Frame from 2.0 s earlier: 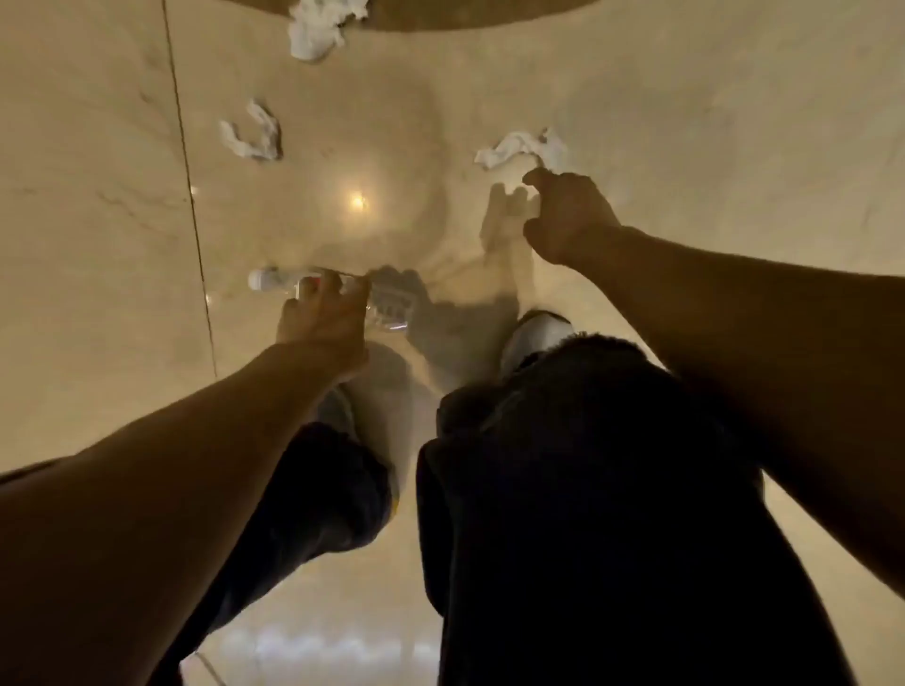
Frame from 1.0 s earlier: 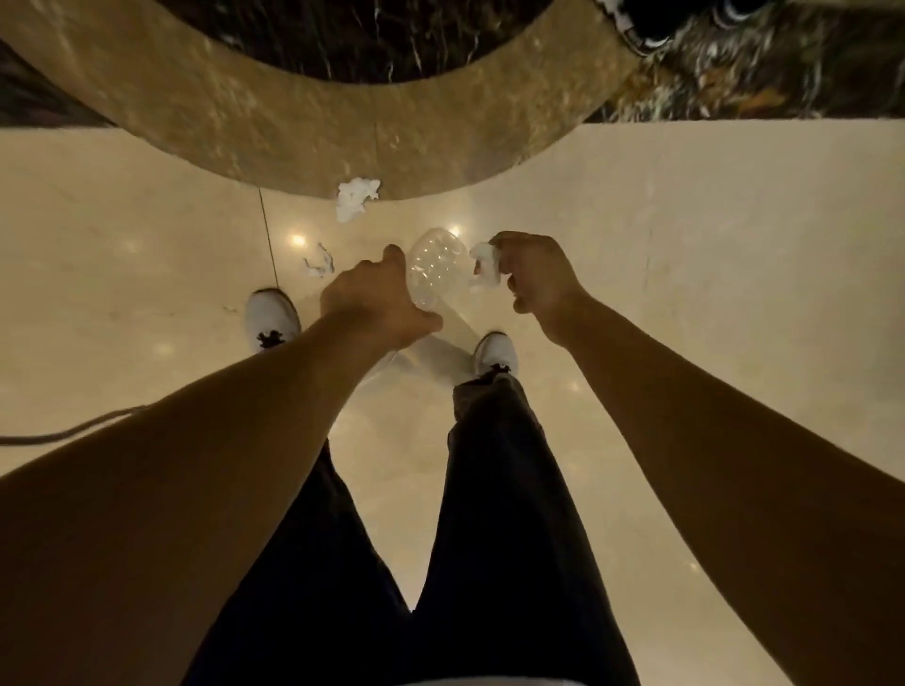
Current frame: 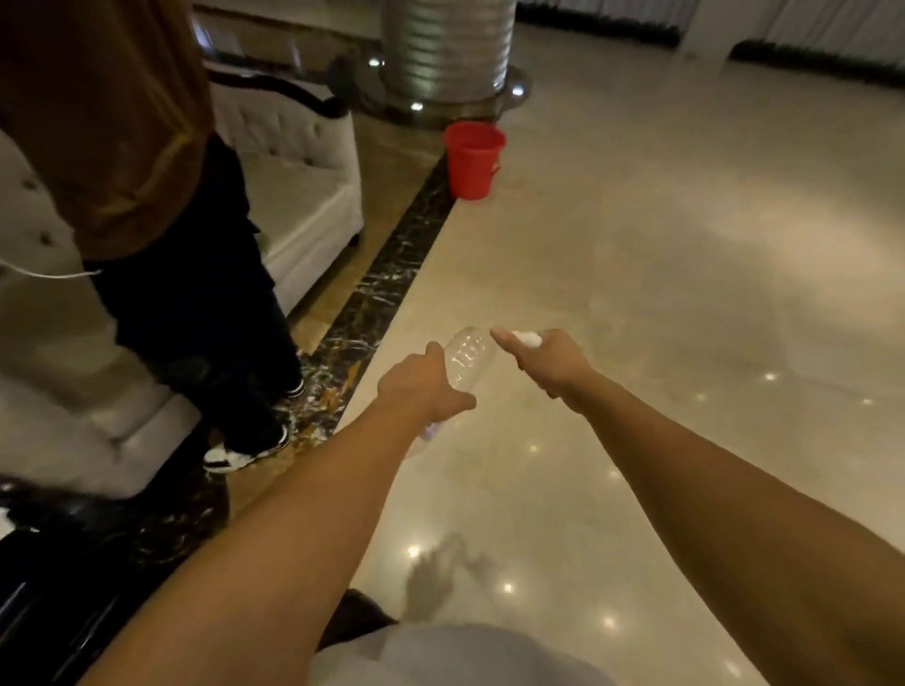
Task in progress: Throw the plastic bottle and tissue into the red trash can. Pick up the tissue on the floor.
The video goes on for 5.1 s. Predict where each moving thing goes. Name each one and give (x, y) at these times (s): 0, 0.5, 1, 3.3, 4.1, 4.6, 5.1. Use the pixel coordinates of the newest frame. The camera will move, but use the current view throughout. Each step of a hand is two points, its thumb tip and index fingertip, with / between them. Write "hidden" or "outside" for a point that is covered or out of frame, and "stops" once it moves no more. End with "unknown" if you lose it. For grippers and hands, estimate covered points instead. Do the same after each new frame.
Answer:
clear plastic bottle: (450, 385) (502, 272) (503, 178) hidden (464, 190) (464, 190) hidden
crumpled white tissue: (527, 339) (581, 227) (583, 136) hidden (471, 189) (471, 189) hidden
left hand: (475, 400)/(438, 364) (534, 242)/(504, 239) (532, 152)/(510, 150) unknown
right hand: (492, 321)/(520, 365) (571, 226)/(567, 234) (571, 122)/(570, 138) unknown

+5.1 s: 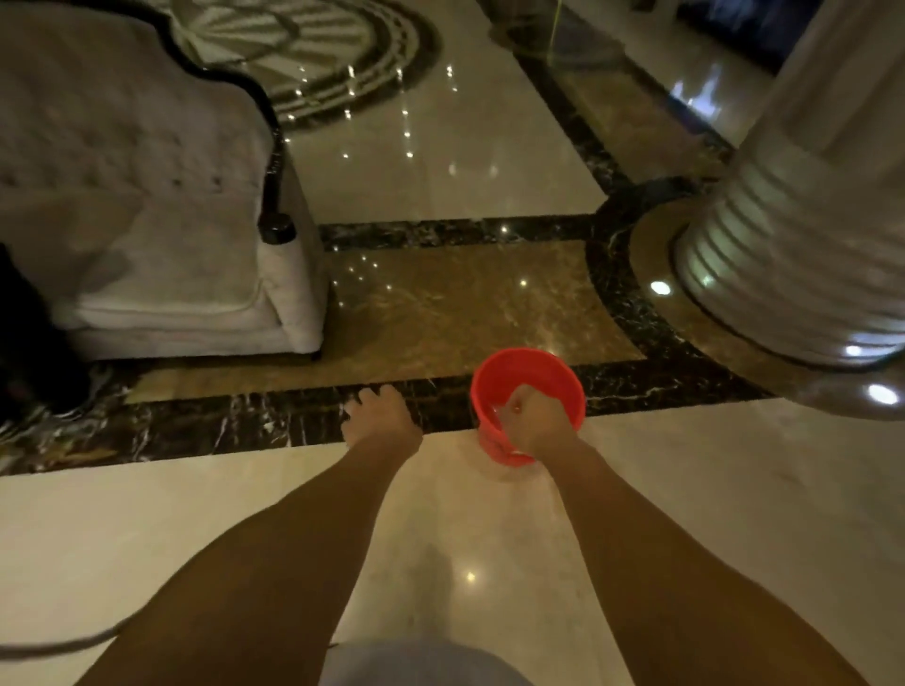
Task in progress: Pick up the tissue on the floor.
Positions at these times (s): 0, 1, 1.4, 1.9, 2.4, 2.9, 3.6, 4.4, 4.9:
left hand: (412, 425)/(387, 387) outside outside outside outside outside outside outside outside
right hand: (502, 406)/(504, 412) outside outside outside outside outside outside outside outside

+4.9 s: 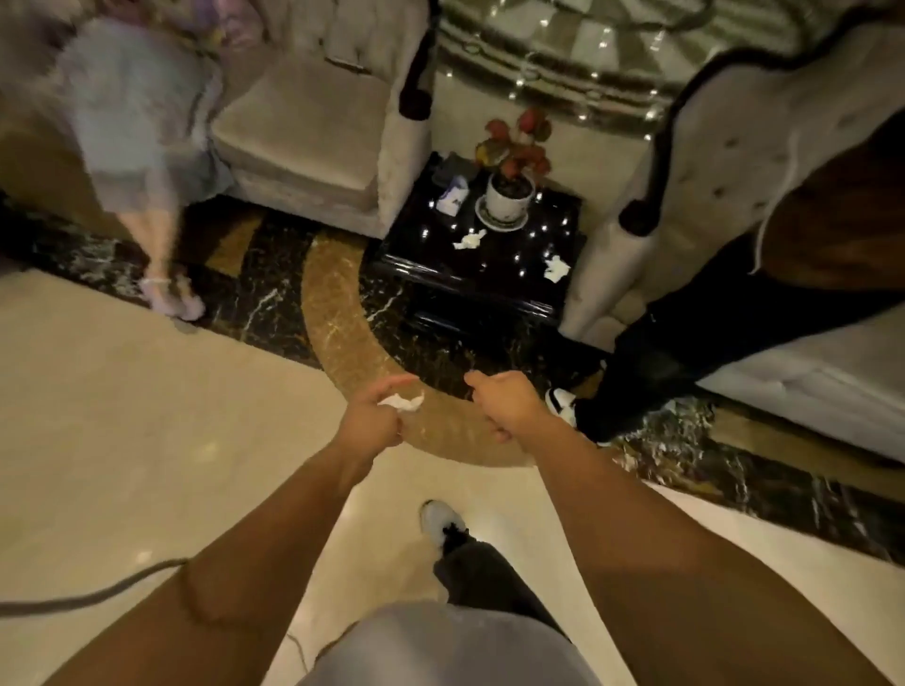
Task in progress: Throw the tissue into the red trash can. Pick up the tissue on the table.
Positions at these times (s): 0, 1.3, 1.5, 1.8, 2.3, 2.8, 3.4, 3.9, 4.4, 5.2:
curled white tissue: (402, 403) outside outside outside outside outside outside hidden hidden hidden
left hand: (393, 419)/(419, 387) outside outside outside outside outside outside outside outside outside
right hand: (470, 376)/(480, 399) outside outside outside outside outside outside outside outside outside

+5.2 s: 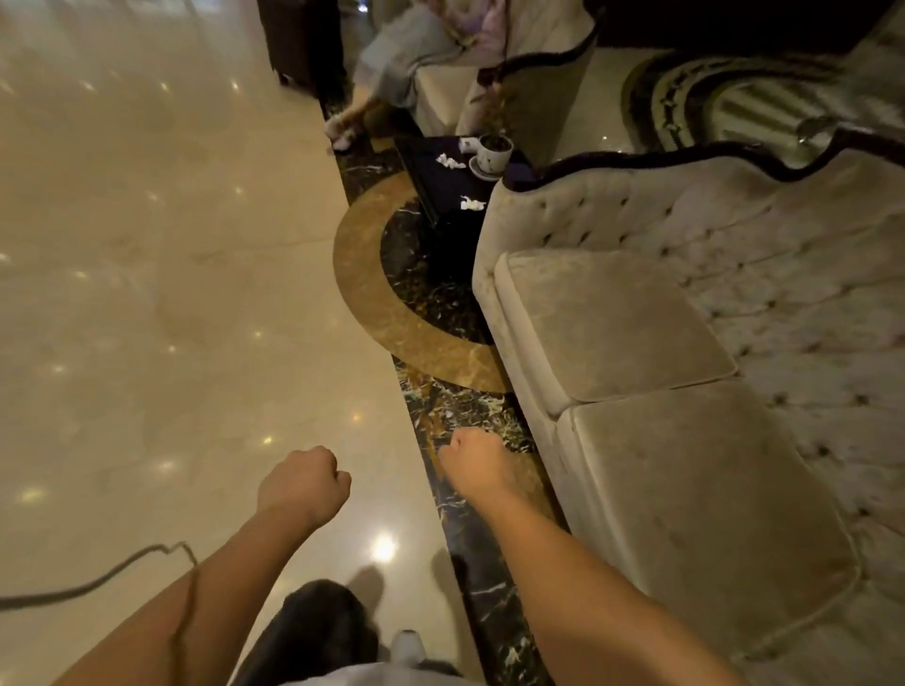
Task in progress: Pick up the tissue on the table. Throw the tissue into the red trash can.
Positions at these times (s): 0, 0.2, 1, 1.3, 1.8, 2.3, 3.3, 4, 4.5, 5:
crumpled white tissue wad: (472, 204) (472, 204) (472, 204) (472, 204) (484, 207) (465, 187) hidden hidden hidden hidden
left hand: (335, 471)/(322, 489) (336, 369)/(325, 381) (418, 163)/(410, 170) (435, 142)/(430, 148) (442, 168)/(463, 169) (452, 163)/(442, 167) (404, 215)/(393, 192) (487, 614)/(466, 569) outside outside
right hand: (451, 451)/(454, 464) (425, 349)/(425, 356) (449, 181)/(456, 187) (458, 156)/(464, 163) (461, 207)/(478, 202) (473, 180)/(469, 187) (394, 230)/(366, 220) (394, 643)/(376, 586) outside unknown

